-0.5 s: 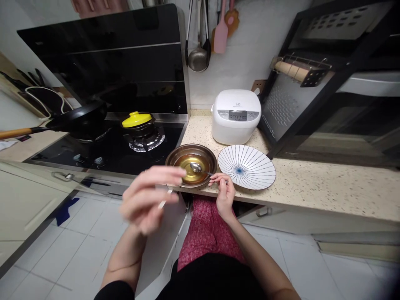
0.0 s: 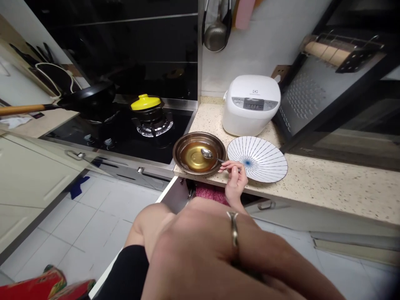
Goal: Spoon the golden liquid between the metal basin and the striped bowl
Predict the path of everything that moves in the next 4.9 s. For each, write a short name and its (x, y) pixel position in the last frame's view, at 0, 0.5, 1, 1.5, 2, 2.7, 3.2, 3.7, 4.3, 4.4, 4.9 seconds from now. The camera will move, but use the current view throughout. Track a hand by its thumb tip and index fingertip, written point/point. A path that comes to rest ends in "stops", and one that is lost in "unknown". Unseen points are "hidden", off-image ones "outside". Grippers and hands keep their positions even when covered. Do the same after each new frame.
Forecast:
metal spoon: (214, 158) (233, 157) (255, 155) (252, 159) (236, 158) (212, 161) (212, 162) (214, 159) (216, 158) (218, 158) (224, 157)
left hand: (174, 193)/(179, 186) (180, 156)/(184, 153) (178, 140)/(184, 138) (179, 142)/(187, 142) stops
right hand: (235, 166)/(228, 169) (250, 167)/(240, 168) (272, 171)/(261, 171) (249, 178)/(244, 179) (253, 179)/(244, 179) (225, 169)/(217, 170) (225, 167)/(218, 169) (230, 170)/(222, 172) (234, 170)/(226, 172) (234, 170)/(226, 172) (241, 170)/(233, 172)

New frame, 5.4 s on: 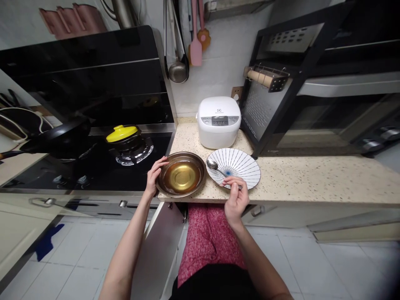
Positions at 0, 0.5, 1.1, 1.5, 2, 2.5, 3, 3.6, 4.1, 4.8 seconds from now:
metal spoon: (219, 171) (223, 172) (207, 176) (195, 180) (194, 180) (193, 180) (194, 178) (216, 171) (227, 172) (223, 172)
right hand: (235, 184)/(227, 185) (225, 191)/(219, 190) (225, 190)/(217, 193) (209, 188)/(203, 192) (207, 184)/(201, 188) (207, 184)/(201, 188) (212, 186)/(205, 189) (235, 186)/(226, 188) (236, 188)/(230, 188) (232, 190)/(225, 190)

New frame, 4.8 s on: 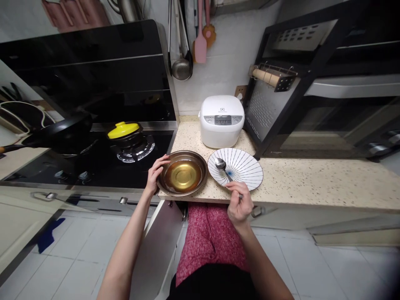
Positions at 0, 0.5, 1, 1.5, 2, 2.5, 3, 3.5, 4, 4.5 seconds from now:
metal spoon: (226, 172) (196, 179) (195, 179) (193, 179) (198, 177) (205, 175) (221, 171) (224, 172) (223, 173) (202, 177)
right hand: (234, 191)/(227, 190) (211, 187)/(205, 190) (207, 183)/(202, 186) (211, 184)/(205, 187) (216, 186)/(209, 189) (224, 185)/(216, 188) (238, 185)/(229, 186) (231, 189)/(224, 188) (227, 192)/(221, 191) (215, 190)/(207, 192)

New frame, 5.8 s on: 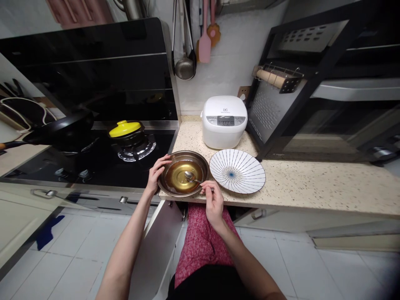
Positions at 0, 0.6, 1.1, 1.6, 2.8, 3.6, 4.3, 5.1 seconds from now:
metal spoon: (194, 180) (195, 179) (196, 179) (201, 179) (227, 172) (204, 181) (199, 181) (196, 180)
right hand: (208, 187)/(202, 189) (210, 189)/(203, 192) (212, 190)/(206, 192) (218, 191)/(211, 193) (230, 192)/(223, 191) (220, 195)/(213, 197) (211, 190)/(205, 193) (207, 187)/(202, 189)

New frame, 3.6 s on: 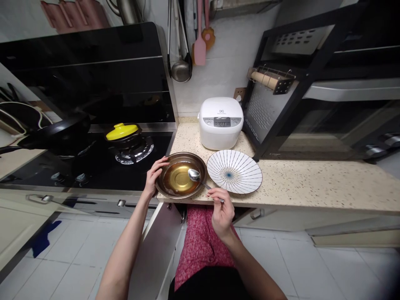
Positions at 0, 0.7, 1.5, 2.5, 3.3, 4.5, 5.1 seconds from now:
metal spoon: (201, 182) (196, 183) (194, 181) (196, 180) (210, 176) (213, 175) (197, 182)
right hand: (217, 196)/(211, 198) (209, 191)/(203, 194) (205, 188)/(199, 190) (209, 191)/(203, 194) (227, 192)/(219, 193) (229, 193)/(222, 192) (208, 191)/(202, 193)

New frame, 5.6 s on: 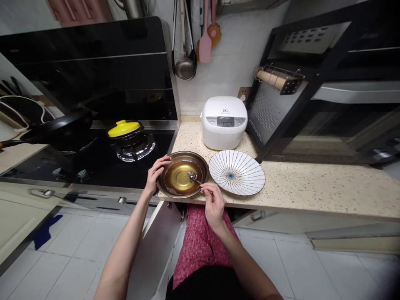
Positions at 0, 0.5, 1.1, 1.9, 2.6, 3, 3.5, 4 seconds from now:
metal spoon: (197, 182) (195, 181) (196, 181) (218, 174) (223, 175) (226, 176) (204, 180) (198, 182)
right hand: (207, 189)/(202, 191) (206, 189)/(200, 191) (210, 192)/(204, 193) (235, 193)/(228, 192) (226, 194)/(218, 192) (232, 196)/(226, 193) (217, 195)/(211, 196) (208, 190)/(203, 192)

